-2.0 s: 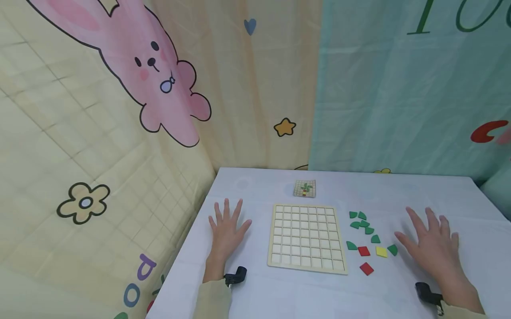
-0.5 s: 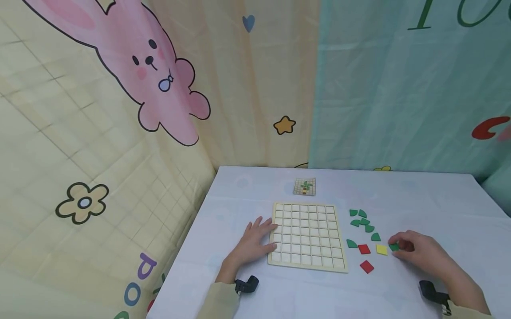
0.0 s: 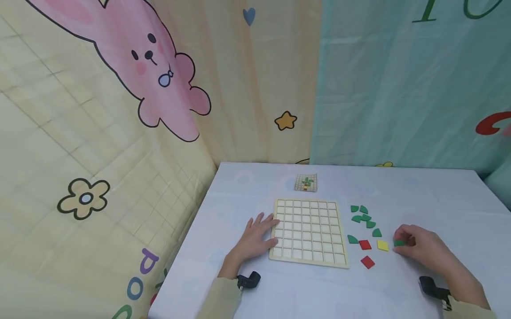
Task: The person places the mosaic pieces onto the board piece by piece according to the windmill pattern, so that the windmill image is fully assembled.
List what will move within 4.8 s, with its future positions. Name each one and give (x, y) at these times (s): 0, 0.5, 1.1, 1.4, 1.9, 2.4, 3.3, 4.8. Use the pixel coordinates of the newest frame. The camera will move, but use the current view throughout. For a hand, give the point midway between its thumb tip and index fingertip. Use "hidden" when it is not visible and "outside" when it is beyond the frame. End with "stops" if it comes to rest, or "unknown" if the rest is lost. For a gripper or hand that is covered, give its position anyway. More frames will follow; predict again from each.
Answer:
green quarter-circle mosaic piece: (399, 243) (397, 238) (393, 236) (386, 231) (373, 222) (359, 220) (327, 215) (307, 212)
right hand: (394, 247) (393, 243) (391, 238) (384, 234) (371, 226) (357, 222) (327, 212) (307, 209)

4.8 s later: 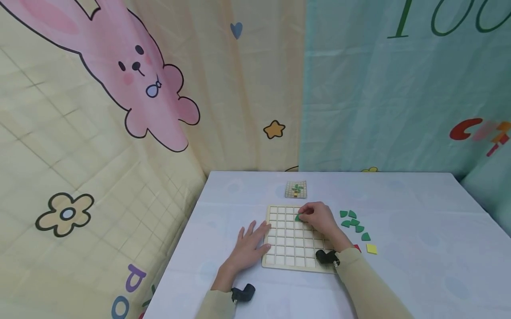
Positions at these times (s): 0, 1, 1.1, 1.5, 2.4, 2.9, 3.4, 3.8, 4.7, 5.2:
right hand: (298, 216) (302, 215) (304, 214) (317, 210) (340, 211) (341, 216) stops

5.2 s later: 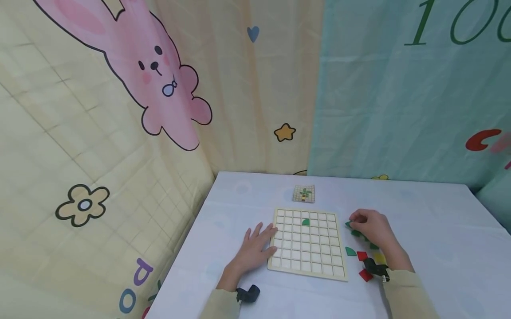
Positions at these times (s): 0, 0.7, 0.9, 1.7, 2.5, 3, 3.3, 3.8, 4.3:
green quarter-circle mosaic piece: (348, 224) (334, 226) (330, 226) (312, 226) (307, 228) stops
right hand: (349, 224) (336, 225) (331, 226) (314, 225) (307, 227) stops

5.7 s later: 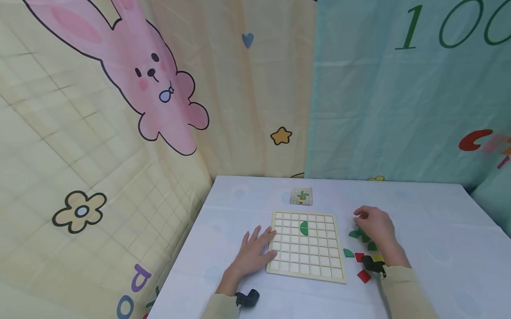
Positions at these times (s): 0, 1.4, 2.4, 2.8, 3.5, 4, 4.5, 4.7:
green quarter-circle mosaic piece: hidden (360, 221) (356, 220) (351, 219) (337, 222) (326, 225) (317, 229) (315, 230)
right hand: (355, 220) (358, 224) (356, 220) (351, 219) (337, 221) (327, 223) (316, 227) (313, 229)

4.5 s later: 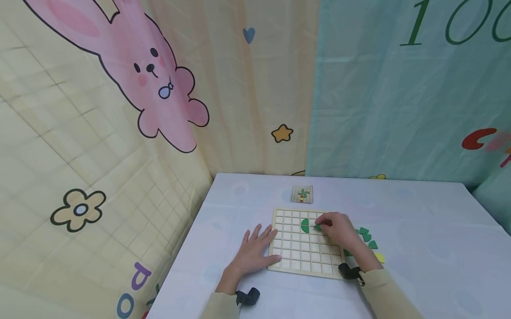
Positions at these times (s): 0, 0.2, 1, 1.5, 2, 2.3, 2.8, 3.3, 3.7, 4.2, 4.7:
right hand: (317, 226) (314, 228) (312, 231) (315, 229) (335, 227) (347, 228) (353, 236) (351, 239) (352, 239) (353, 237) (347, 234)

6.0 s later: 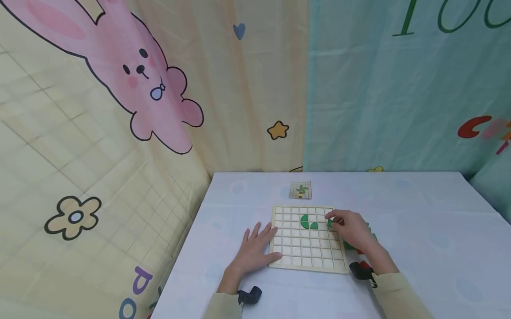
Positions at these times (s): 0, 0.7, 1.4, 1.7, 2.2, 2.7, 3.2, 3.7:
right hand: (329, 222) (321, 223) (319, 225) (320, 225) (320, 226) (326, 225) (339, 231) (347, 245)

